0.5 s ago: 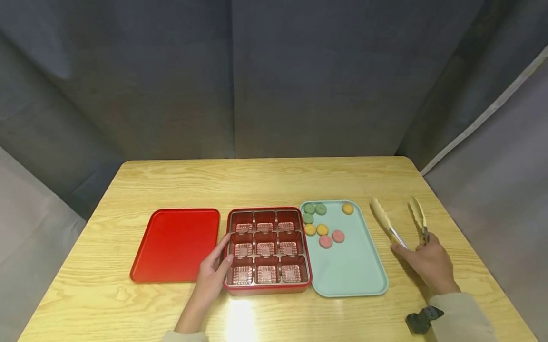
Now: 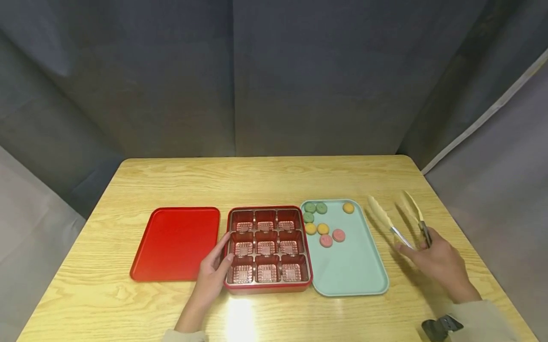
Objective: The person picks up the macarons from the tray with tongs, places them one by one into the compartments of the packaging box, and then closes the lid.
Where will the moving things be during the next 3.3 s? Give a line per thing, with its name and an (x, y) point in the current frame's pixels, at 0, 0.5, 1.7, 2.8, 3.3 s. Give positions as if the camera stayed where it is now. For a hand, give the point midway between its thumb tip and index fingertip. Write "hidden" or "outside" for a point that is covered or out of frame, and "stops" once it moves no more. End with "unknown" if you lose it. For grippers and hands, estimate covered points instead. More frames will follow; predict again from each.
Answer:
metal tongs with cream tips: (406, 228) (384, 234) (355, 231) (352, 231) (352, 220)
yellow macaron: (323, 229) (323, 229) (323, 229) (321, 228) (322, 215)
right hand: (413, 243) (396, 241) (368, 241) (366, 242) (366, 230)

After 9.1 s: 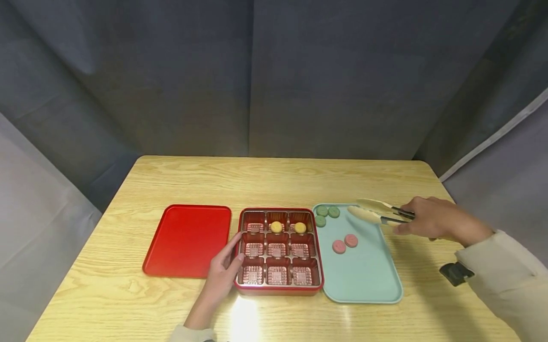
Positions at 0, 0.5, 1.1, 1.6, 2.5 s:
metal tongs with cream tips: (385, 214) (391, 217) (388, 218) (383, 215) (344, 208)
yellow macaron: hidden (361, 212) (360, 212) (354, 207) (314, 200)
right hand: (398, 221) (405, 229) (403, 232) (396, 227) (359, 216)

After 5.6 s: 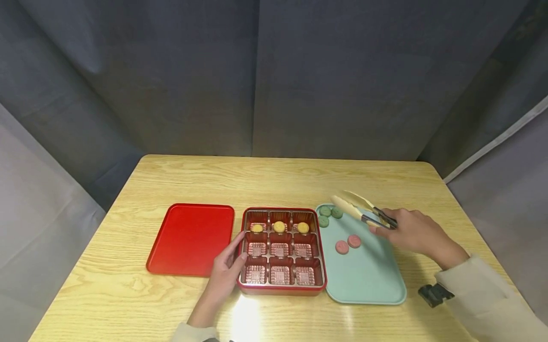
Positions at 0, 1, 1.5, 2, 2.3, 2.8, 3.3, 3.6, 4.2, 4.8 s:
metal tongs with cream tips: (366, 213) (366, 227) (368, 227) (366, 231) (361, 241) (347, 259) (349, 256) (359, 242) (359, 238) (354, 237)
green macaron: (337, 213) (337, 213) (337, 210) (333, 209) (323, 219) (306, 238) (302, 250) stops
right hand: (378, 217) (377, 230) (378, 230) (379, 235) (375, 246) (361, 261) (363, 258) (372, 246) (369, 242) (365, 240)

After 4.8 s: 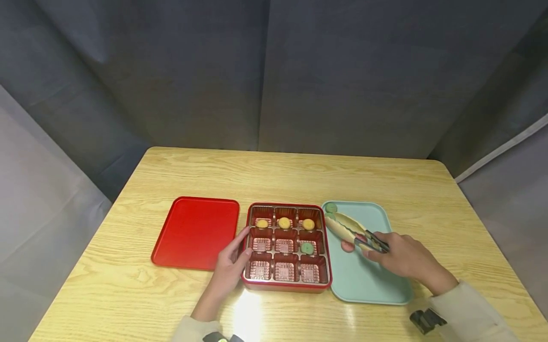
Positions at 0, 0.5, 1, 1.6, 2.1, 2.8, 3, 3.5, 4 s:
metal tongs with cream tips: (360, 236) (365, 236) (347, 241) (330, 251) (330, 251) (354, 230) (363, 227) stops
green macaron: (330, 217) (331, 211) (310, 217) (291, 231) (282, 245) stops
right hand: (372, 240) (377, 239) (361, 243) (344, 257) (344, 256) (367, 235) (374, 232) stops

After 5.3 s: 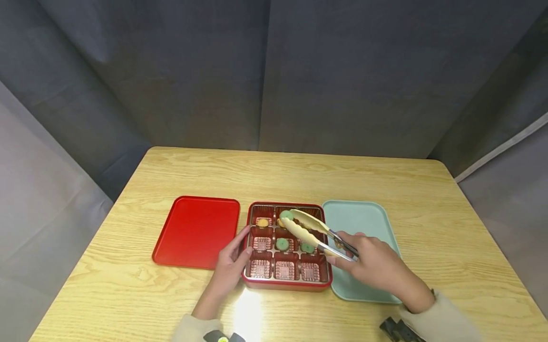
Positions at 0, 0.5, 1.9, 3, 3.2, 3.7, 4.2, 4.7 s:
metal tongs with cream tips: (324, 238) (304, 255) (365, 250) (390, 266) (390, 266) (391, 264) (377, 268) (362, 286)
green macaron: (286, 216) (265, 238) (262, 244) stops
pink macaron: (360, 235) (360, 235) hidden (362, 236) (362, 235) (363, 232) (343, 234) (323, 255)
right hand: (338, 243) (318, 259) (378, 257) (404, 271) (403, 271) (403, 269) (391, 277) (377, 291)

